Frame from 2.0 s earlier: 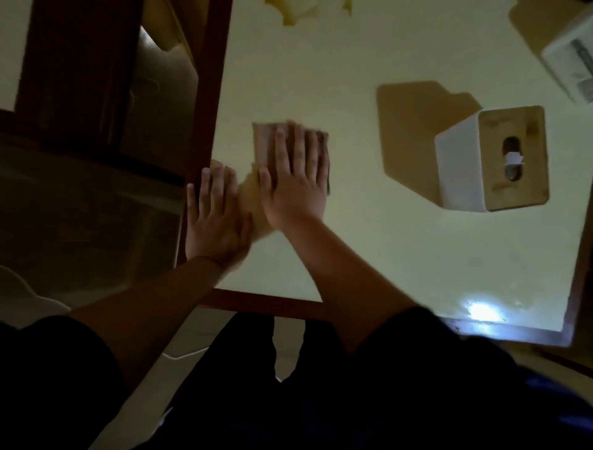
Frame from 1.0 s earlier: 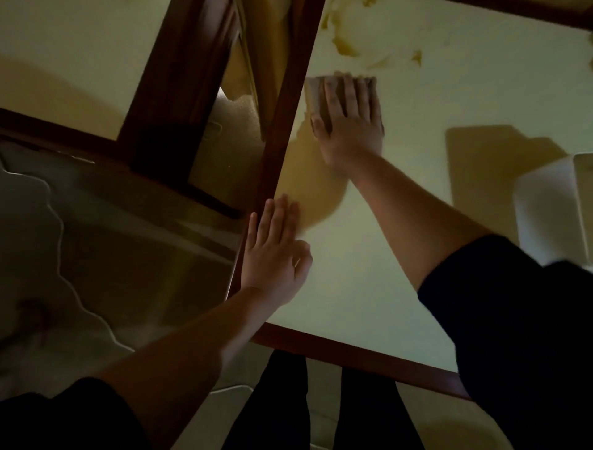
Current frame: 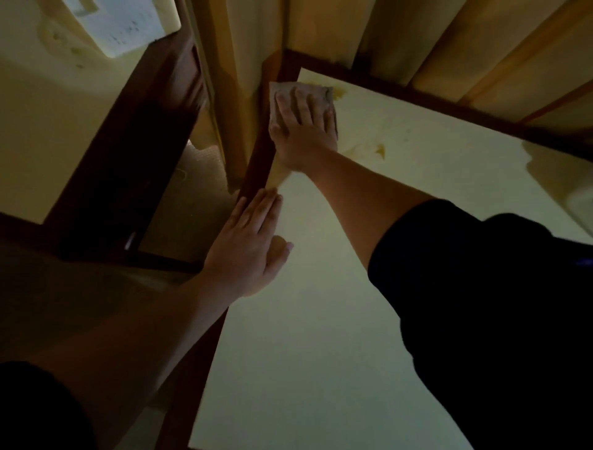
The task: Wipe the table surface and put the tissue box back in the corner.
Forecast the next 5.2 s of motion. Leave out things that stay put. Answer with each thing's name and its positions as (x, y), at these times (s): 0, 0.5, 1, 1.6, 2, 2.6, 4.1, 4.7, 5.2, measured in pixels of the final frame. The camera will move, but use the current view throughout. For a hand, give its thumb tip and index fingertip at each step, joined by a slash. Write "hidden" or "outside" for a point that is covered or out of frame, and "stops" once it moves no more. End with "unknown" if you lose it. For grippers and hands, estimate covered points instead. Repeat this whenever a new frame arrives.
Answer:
folded brown cloth: (303, 109) (305, 82) (330, 77) (320, 62) (344, 80) (429, 143) (395, 224) (423, 310) (397, 431)
left hand: (290, 242)/(275, 195) (290, 241)/(276, 195) (289, 240)/(276, 193) (292, 241)/(278, 192) (290, 241)/(275, 193) (290, 240)/(275, 193) (290, 237)/(273, 191) (321, 364)/(315, 305) (314, 378)/(312, 322)
right hand: (275, 124)/(285, 94) (276, 93)/(288, 67) (301, 86)/(315, 62) (294, 65)/(306, 40) (315, 91)/(334, 67) (399, 142)/(426, 124) (358, 233)/(380, 205) (398, 332)/(412, 295) outside/(381, 410)

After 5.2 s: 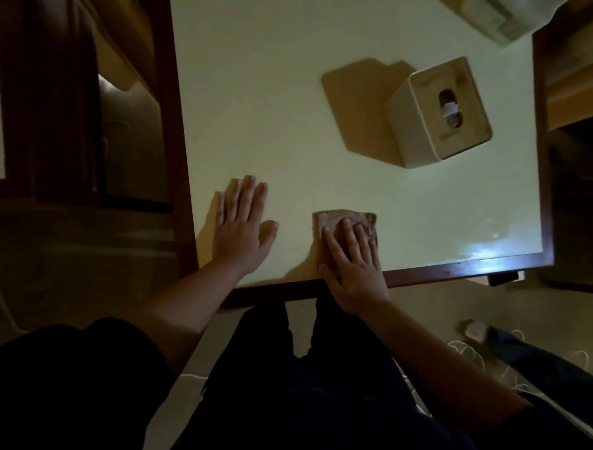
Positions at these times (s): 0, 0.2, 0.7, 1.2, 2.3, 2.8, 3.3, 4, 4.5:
white tissue box with wooden lid: (439, 113) (439, 113) (439, 113) (427, 132) (432, 199) (442, 200) stops
left hand: (274, 223)/(261, 186) (274, 215)/(265, 184) (368, 167)/(356, 175) (433, 163)/(422, 162) (428, 194)/(417, 164) (470, 194)/(446, 173) (450, 187)/(444, 186) (442, 187)/(437, 184) (448, 192)/(435, 187)
right hand: (322, 264)/(328, 227) (367, 226)/(366, 199) (480, 167)/(494, 128) (476, 195)/(461, 161) (465, 192)/(465, 183) (480, 183)/(483, 176) (490, 170)/(486, 164) (485, 181)/(496, 180) (476, 190)/(508, 194)

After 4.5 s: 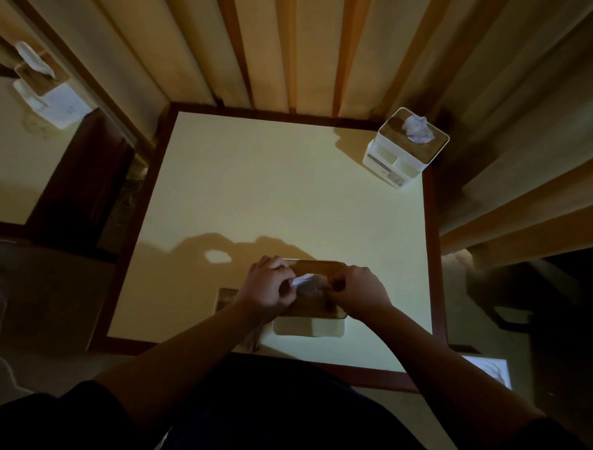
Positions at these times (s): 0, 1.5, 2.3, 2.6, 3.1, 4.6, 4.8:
folded brown cloth: (233, 312) (233, 312) (233, 312) (233, 312) (233, 312) (257, 320) (340, 322)
white tissue box with wooden lid: (311, 296) (239, 201) (188, 123) stops
left hand: (294, 288)/(293, 283) (213, 227)/(201, 172) (166, 136)/(147, 100) (160, 152)/(126, 119) (177, 296)/(177, 259) (189, 311)/(185, 278) (190, 312)/(185, 278)
right hand: (326, 292)/(340, 299) (261, 215)/(250, 156) (199, 127)/(188, 83) (197, 141)/(208, 100) (219, 317)/(229, 284) (241, 331)/(250, 301) (317, 325)/(341, 309)

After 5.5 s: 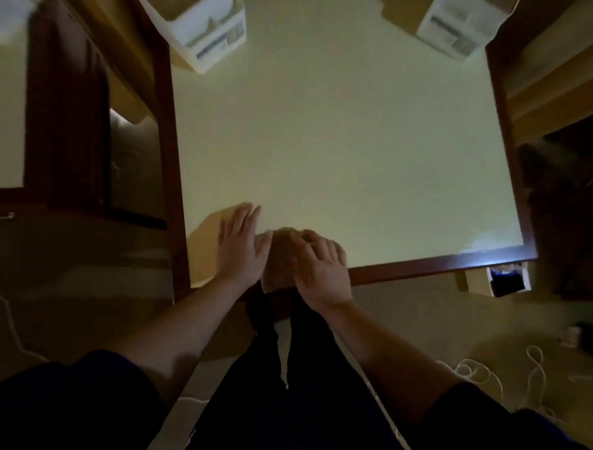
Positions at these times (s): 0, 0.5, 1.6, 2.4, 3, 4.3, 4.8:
folded brown cloth: (289, 260) (292, 262) hidden hidden outside outside hidden
left hand: (269, 229)/(259, 207) (292, 239)/(273, 242) unknown
right hand: (296, 260)/(296, 235) (310, 238)/(309, 228) unknown

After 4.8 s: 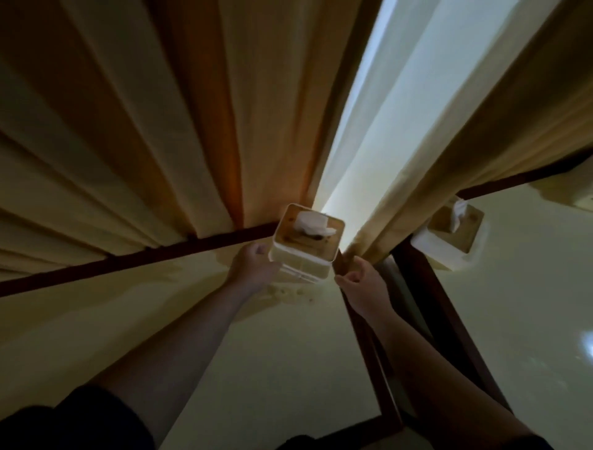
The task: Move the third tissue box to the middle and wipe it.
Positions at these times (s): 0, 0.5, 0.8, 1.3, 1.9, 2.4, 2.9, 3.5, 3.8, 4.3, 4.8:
folded brown cloth: hidden hidden hidden (160, 376) (160, 376) (153, 379) (159, 377) (184, 400) (286, 407) (335, 375) (329, 379)
white tissue box with wooden lid: (307, 242) (309, 240) (309, 241) (305, 317) (292, 351) (292, 351) (292, 351) (292, 351) (292, 351) (292, 351) (296, 356)
left hand: (281, 263)/(270, 247) (301, 240)/(287, 225) (293, 259)/(277, 232) (290, 354)/(265, 319) (243, 402)/(231, 359) (127, 391)/(116, 379) (145, 358)/(138, 368) (153, 406)/(148, 399) (263, 407)/(262, 405) (319, 366)/(317, 365) (290, 368)/(278, 346)
right hand: (336, 274)/(352, 253) (320, 258)/(329, 239) (325, 259)/(330, 238) (335, 344)/(332, 311) (298, 351)/(323, 296) (144, 402)/(153, 383) (161, 408)/(168, 388) (177, 404)/(183, 396) (294, 402)/(293, 396) (334, 363)/(341, 346) (329, 368)/(329, 361)

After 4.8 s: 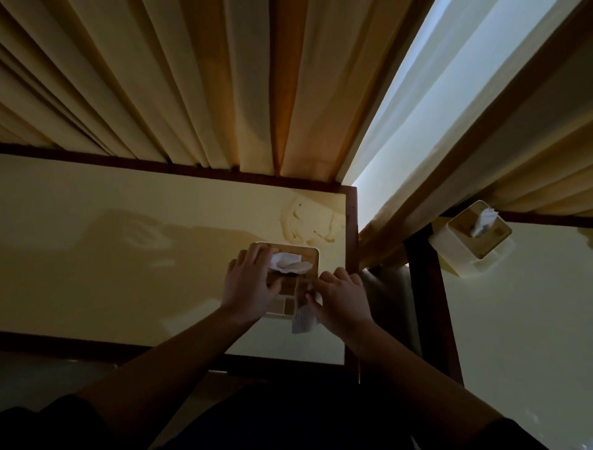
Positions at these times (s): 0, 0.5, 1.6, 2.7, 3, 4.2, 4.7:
folded brown cloth: (306, 308) (305, 306) (301, 305) (302, 307) (310, 282) (312, 279) (310, 307)
left hand: (277, 280)/(273, 258) (279, 264)/(276, 266) (295, 270)/(279, 241) stops
right hand: (309, 294)/(311, 290) (307, 281)/(307, 285) (302, 278)/(304, 286) (306, 278)/(311, 286) (308, 254)/(311, 262) (311, 243)/(312, 251) (296, 292)/(289, 282)

